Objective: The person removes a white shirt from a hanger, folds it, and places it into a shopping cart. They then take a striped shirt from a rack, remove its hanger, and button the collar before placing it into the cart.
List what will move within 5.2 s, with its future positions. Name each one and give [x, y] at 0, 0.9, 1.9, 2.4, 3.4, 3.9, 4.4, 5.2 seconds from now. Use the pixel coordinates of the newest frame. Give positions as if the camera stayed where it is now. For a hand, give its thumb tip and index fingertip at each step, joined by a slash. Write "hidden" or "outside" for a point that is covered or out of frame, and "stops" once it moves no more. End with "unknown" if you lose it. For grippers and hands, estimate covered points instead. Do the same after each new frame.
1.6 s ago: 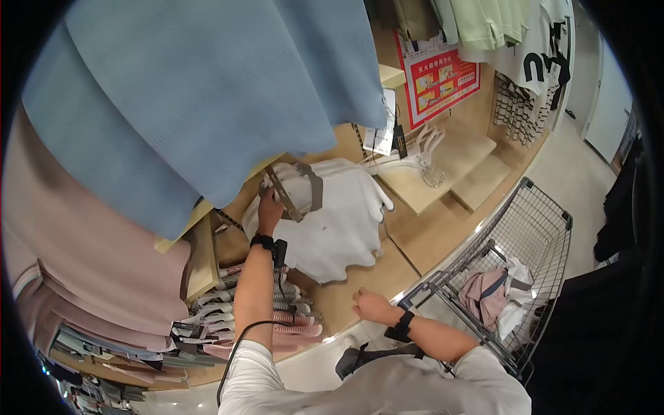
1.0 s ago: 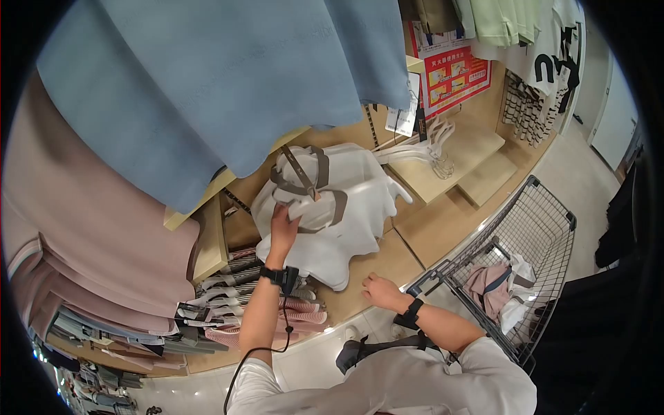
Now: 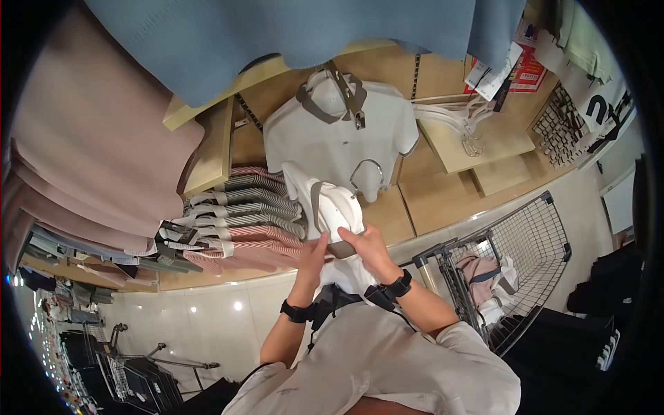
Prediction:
white polo shirt with brown collar: [330, 220] [351, 219] [360, 227] [361, 224] [361, 231] [360, 229] [369, 230] [338, 244]
white plastic hanger: [342, 207] [363, 214] [371, 207] [372, 208] [371, 210] [369, 211] [383, 204] [336, 234]
left hand: [321, 240]/[320, 237] [356, 247]/[352, 246] [350, 241]/[350, 242] [359, 245]/[355, 244] [357, 253]/[356, 262] [360, 248]/[357, 249] [343, 265]/[342, 268] [338, 257]/[324, 232]
right hand: [341, 231]/[340, 224] [356, 240]/[356, 239] [364, 231]/[365, 230] [365, 232]/[365, 230] [365, 233]/[363, 227] [360, 239]/[362, 228] [371, 225]/[372, 218] [339, 274]/[342, 261]

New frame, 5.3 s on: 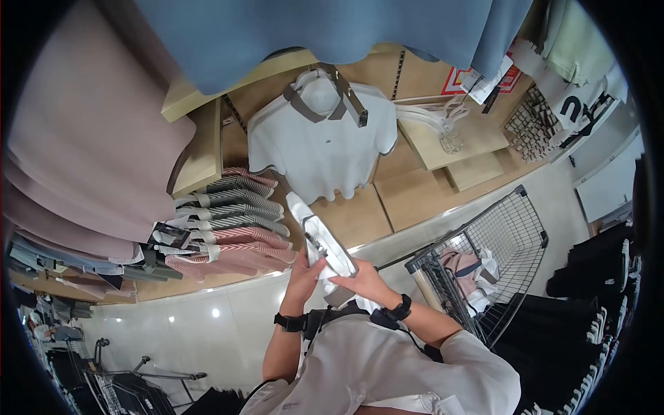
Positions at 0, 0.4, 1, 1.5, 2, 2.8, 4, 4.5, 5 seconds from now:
white polo shirt with brown collar: [327, 254] [300, 295] [301, 324] [340, 360] [346, 374] [297, 383] [303, 351] [346, 306] [387, 285]
white plastic hanger: [326, 244] [305, 301] [297, 363] outside outside outside [352, 316] [488, 162] [461, 111]
left hand: [328, 260]/[320, 239] [256, 272]/[255, 265] [268, 283]/[263, 274] [267, 315]/[268, 305] [296, 373]/[293, 348] [277, 362]/[303, 351] [309, 322]/[319, 311] [318, 281]/[326, 284] [348, 289]/[342, 288]
right hand: [333, 279]/[333, 264] [336, 305]/[338, 287] [329, 346]/[324, 329] [383, 377]/[381, 366] outside [329, 362]/[309, 357] [424, 321]/[413, 327] [505, 194]/[499, 197] [458, 133]/[454, 133]

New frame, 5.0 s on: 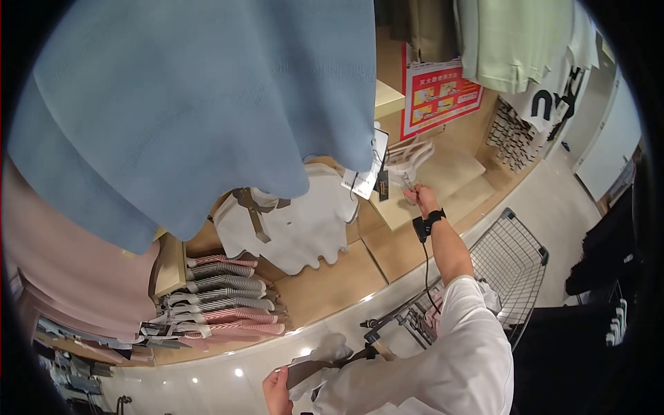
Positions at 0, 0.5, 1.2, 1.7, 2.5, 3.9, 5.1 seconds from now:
white polo shirt with brown collar: [316, 368] [321, 373] [297, 363] [295, 375] [308, 384] [471, 312] [471, 312]
white plastic hanger: [409, 164] [404, 169] [353, 224] hidden hidden hidden hidden
left hand: [286, 371]/[287, 367] [295, 368]/[295, 367] [258, 395]/[249, 372] [277, 406]/[256, 382] [279, 409]/[276, 390] [285, 396]/[285, 392] [243, 359]/[248, 358]
right hand: [415, 184]/[411, 186] [417, 179]/[412, 184] [301, 389]/[280, 365] [257, 403]/[252, 390] outside/[319, 406] [363, 313]/[365, 309] [279, 178]/[283, 173]

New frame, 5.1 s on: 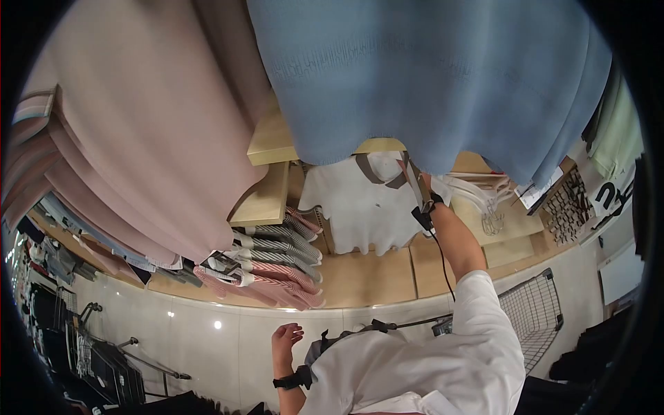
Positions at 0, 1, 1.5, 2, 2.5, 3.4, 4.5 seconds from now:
white polo shirt with brown collar: [368, 207] [363, 283] [353, 309] [362, 336] [383, 346] [382, 344] [386, 341]
white plastic hanger: [386, 161] [384, 239] [376, 324] [394, 358] [421, 363] [418, 365] [427, 364]
left hand: [293, 325]/[297, 325] [326, 333]/[329, 330] [354, 337]/[355, 343] [387, 378]/[374, 385] [404, 394]/[401, 396] [403, 390]/[400, 388] [406, 384]/[403, 388]
right hand: [407, 159]/[407, 156] [384, 253]/[398, 250] [368, 343]/[376, 333] [384, 379]/[393, 368] [408, 377]/[409, 365] [405, 383]/[408, 370] [414, 376]/[415, 364]

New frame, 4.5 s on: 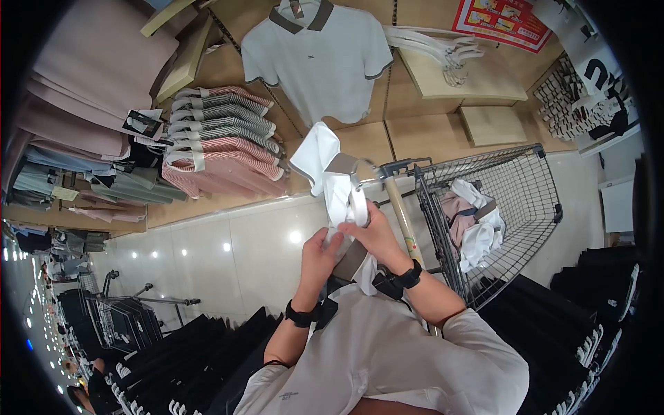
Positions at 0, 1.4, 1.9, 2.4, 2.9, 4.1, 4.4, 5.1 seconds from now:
white polo shirt with brown collar: [337, 197] [313, 229] [297, 243] [257, 233] [227, 216] [221, 216] [225, 208] [288, 165]
white plastic hanger: [358, 202] [332, 230] [303, 239] [239, 248] [142, 141] [201, 166] [212, 130] [460, 45]
left hand: [340, 234]/[340, 241] [299, 240]/[292, 224] [256, 219]/[248, 217] [209, 205]/[212, 196] [196, 206]/[201, 192] [202, 192]/[213, 199] [212, 176]/[224, 184] [262, 139]/[272, 144]
right hand: [343, 219]/[348, 205] [327, 252]/[329, 238] [321, 253]/[320, 226] [308, 246]/[297, 227] [265, 159]/[271, 135] [263, 211]/[282, 173] [301, 196]/[292, 189] [495, 106]/[486, 107]

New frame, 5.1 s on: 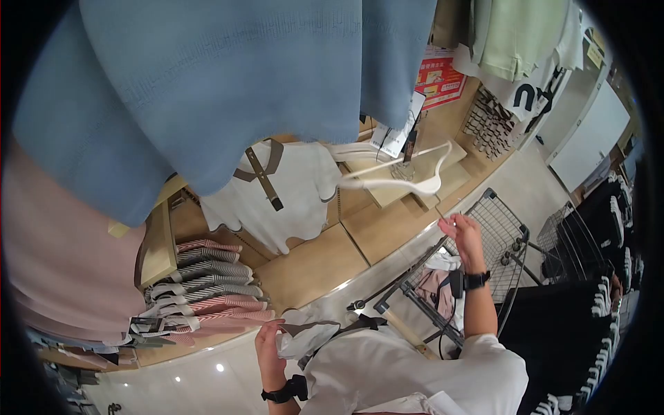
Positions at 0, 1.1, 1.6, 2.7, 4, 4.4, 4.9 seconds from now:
white polo shirt with brown collar: [306, 337] [315, 349] [308, 351] [282, 386] [463, 284] [456, 287] [435, 307]
white plastic hanger: [423, 184] [379, 158] [369, 152] hidden hidden hidden hidden
left hand: [273, 323]/[283, 322] [286, 348]/[294, 348] [272, 354]/[275, 352] [256, 388]/[253, 366] [344, 396]/[342, 388] [319, 395]/[319, 389] [263, 392]/[267, 387]
right hand: [456, 215]/[449, 219] [403, 152]/[401, 160] [359, 212]/[354, 207] [282, 398]/[270, 375] [485, 276]/[483, 274] [481, 282]/[481, 278] [431, 224]/[439, 217]

